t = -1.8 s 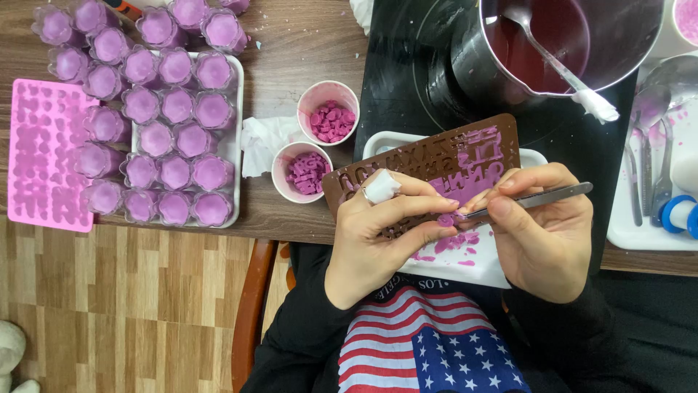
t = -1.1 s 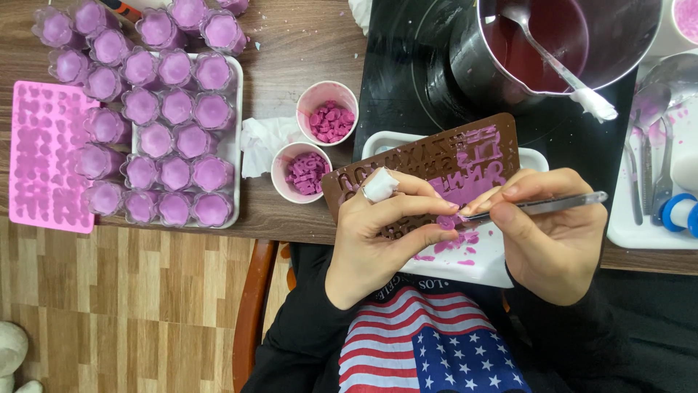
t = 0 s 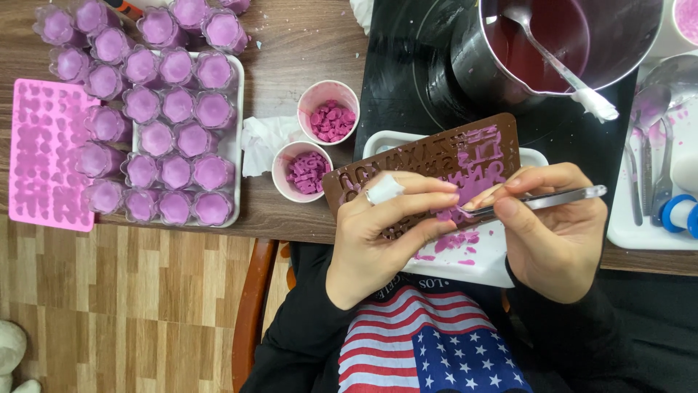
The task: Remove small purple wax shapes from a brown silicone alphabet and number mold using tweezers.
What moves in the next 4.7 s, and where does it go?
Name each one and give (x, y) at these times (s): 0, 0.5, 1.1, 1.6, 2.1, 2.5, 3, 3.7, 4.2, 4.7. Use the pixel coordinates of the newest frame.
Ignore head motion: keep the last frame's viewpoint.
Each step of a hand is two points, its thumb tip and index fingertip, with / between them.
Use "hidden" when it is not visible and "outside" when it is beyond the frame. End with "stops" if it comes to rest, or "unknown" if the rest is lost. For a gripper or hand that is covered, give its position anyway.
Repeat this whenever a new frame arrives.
metal tweezers: (534, 202) (540, 201) (533, 201) (528, 201) (528, 199) (530, 198) (540, 204) (530, 205) (521, 200) (515, 195)
left hand: (450, 228)/(452, 198) (443, 221)/(441, 196) (438, 215)/(442, 200) (451, 222)/(445, 195) (450, 225)/(445, 195) (446, 227)/(445, 200) (442, 220)/(441, 202) (443, 229)/(442, 213) stops

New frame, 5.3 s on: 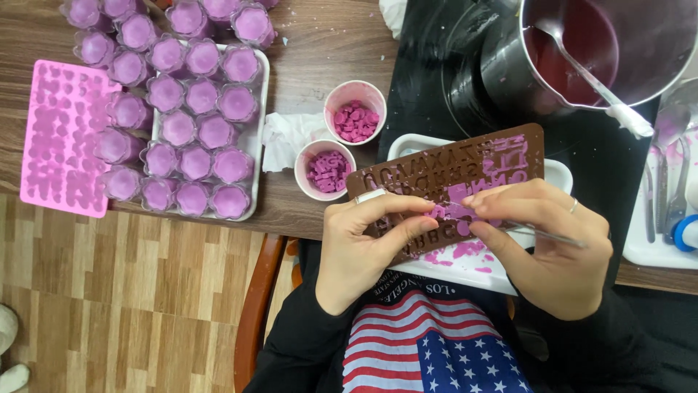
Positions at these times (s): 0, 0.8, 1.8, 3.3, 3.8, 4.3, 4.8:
metal tweezers: (530, 228) (491, 224) (550, 203) (526, 233) (520, 246) (537, 239) (543, 238)
small purple wax letter: (437, 212) (322, 177) hidden hidden hidden hidden hidden
small purple wax letter: hidden hidden hidden hidden hidden (478, 216) (468, 227)
left hand: (430, 224)/(429, 204) (323, 186)/(316, 168) (449, 213)/(452, 141) (462, 176)/(460, 152) (462, 178)/(456, 151) (462, 176)/(458, 138) (469, 249)/(484, 212)
right hand: (471, 225)/(484, 206) (456, 231)/(459, 208) (517, 208)/(521, 188) (466, 225)/(476, 192) (467, 225)/(472, 203) (485, 220)/(486, 203) (475, 233)/(475, 218)

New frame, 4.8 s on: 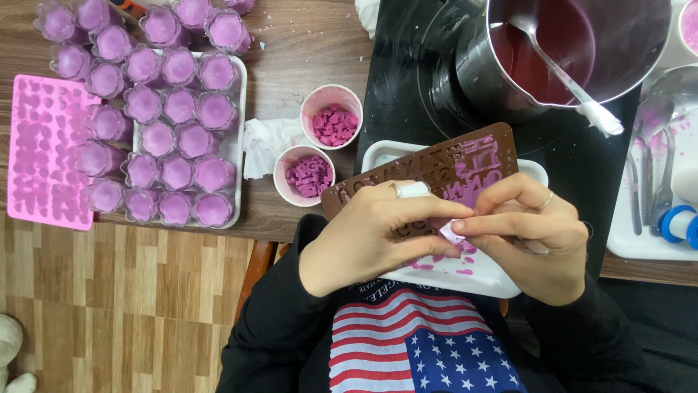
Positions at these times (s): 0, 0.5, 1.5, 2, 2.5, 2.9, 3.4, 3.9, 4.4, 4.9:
metal tweezers: (528, 240) (531, 213) (521, 199) (524, 201) (531, 210) stops
small purple wax letter: (453, 231) (435, 221) (440, 221) (445, 225) (448, 237) (447, 231) (451, 236) (450, 228) stops
left hand: (453, 255)/(467, 217) (442, 244)/(434, 204) (443, 239)/(438, 202) (448, 245)/(449, 206) (452, 262)/(454, 218) (448, 251)/(451, 213) (452, 259)/(457, 218) (452, 246)/(454, 210) stops
right hand: (461, 235)/(460, 222) (557, 196)/(494, 188) (494, 207)/(498, 195) (496, 209)/(498, 196) (504, 221)/(504, 208) (504, 215)/(503, 201) stops

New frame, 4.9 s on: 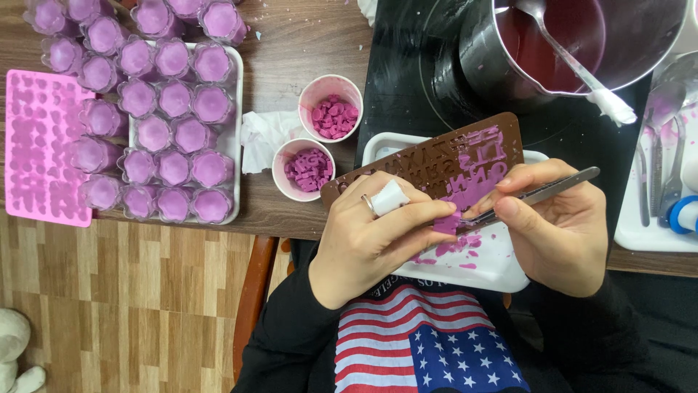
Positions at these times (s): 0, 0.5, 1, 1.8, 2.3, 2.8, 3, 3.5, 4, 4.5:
metal tweezers: (530, 199) (527, 197) (531, 199) (534, 207) (534, 204) (539, 204) (538, 202) (545, 199) (543, 195) (536, 198)
small purple wax letter: (447, 224) (449, 225) (446, 221) (450, 231) (449, 226) (449, 227) (449, 227) (450, 209) (440, 208) (450, 216)
left hand: (448, 241)/(449, 204) (451, 243)/(450, 206) (449, 238)/(449, 201) (451, 255)/(451, 212) (452, 245)/(452, 207) (454, 248)/(450, 210) (456, 247)/(449, 208) (435, 221)/(453, 198) (434, 218)/(427, 178) (438, 223)/(448, 207)
right hand: (503, 204)/(504, 194) (502, 202)/(504, 189) (508, 203)/(508, 192) (498, 217)/(501, 205) (505, 215)/(505, 201) (514, 208)/(515, 196) (512, 209)/(513, 197) (516, 203)/(519, 190) (514, 197)/(520, 187) (504, 204)/(508, 189)

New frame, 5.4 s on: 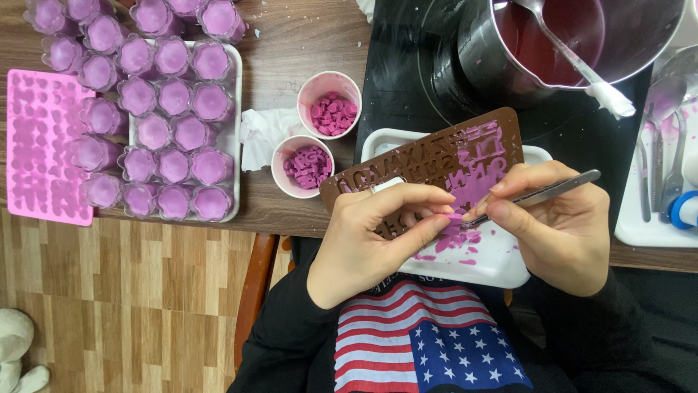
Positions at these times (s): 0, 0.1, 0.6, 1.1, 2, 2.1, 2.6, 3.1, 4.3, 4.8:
metal tweezers: (532, 199) (533, 199) (537, 198) (543, 200) (518, 210) (512, 214) (494, 216) (512, 206) (479, 202) (425, 200)
small purple wax letter: (453, 218) (454, 220) (454, 220) (445, 212) (409, 201) (380, 193) hidden hidden hidden hidden
left hand: (442, 223)/(448, 195) (442, 223)/(447, 194) (440, 225)/(445, 192) (432, 216)/(435, 184) (397, 210)/(400, 193) (370, 200)/(372, 189) (311, 174)/(302, 170) (382, 204)/(377, 188) (434, 228)/(433, 204) (400, 211)/(392, 182)
right hand: (494, 209)/(497, 192) (499, 211)/(500, 198) (507, 210)/(508, 194) (508, 213)/(508, 188) (487, 218)/(481, 196) (485, 220)/(479, 199) (484, 223)/(478, 196) (491, 214)/(492, 191) (471, 215)/(466, 165) (441, 209)/(441, 164)

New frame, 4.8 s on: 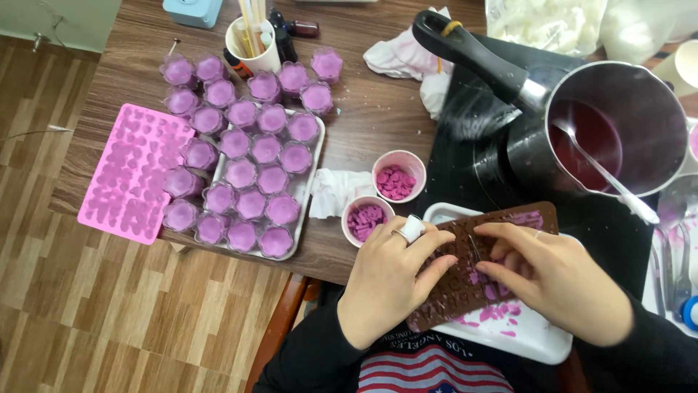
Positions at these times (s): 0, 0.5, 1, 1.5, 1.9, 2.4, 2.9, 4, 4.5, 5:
metal tweezers: (476, 251) (476, 251) (476, 251) hidden hidden hidden hidden (491, 254) (578, 243) (553, 242)
crumpled white tissue: (434, 94) (434, 94) (425, 94) (431, 92) (404, 98) (390, 93) (440, 144) (445, 242) (483, 238) (520, 235)
pink-stained crumpled tissue: (401, 55) (401, 55) (401, 55) (401, 55) (401, 63) (398, 72) (408, 80) stops
left hand: (453, 263)/(449, 238) (411, 196)/(404, 164) (397, 160)/(388, 138) (399, 145)/(388, 124) (397, 136)/(380, 83) (376, 119)/(378, 95) (427, 152)/(429, 145) (434, 220)/(437, 212) (475, 231)/(473, 206) (509, 272)/(505, 216)
right hand: (478, 271)/(479, 233) (444, 191)/(443, 163) (420, 144)/(426, 120) (431, 141)/(438, 114) (426, 140)/(414, 119) (420, 135)/(426, 73) (452, 171)/(456, 150) (489, 263)/(496, 235) (614, 248)/(625, 238) (568, 250)/(565, 238)

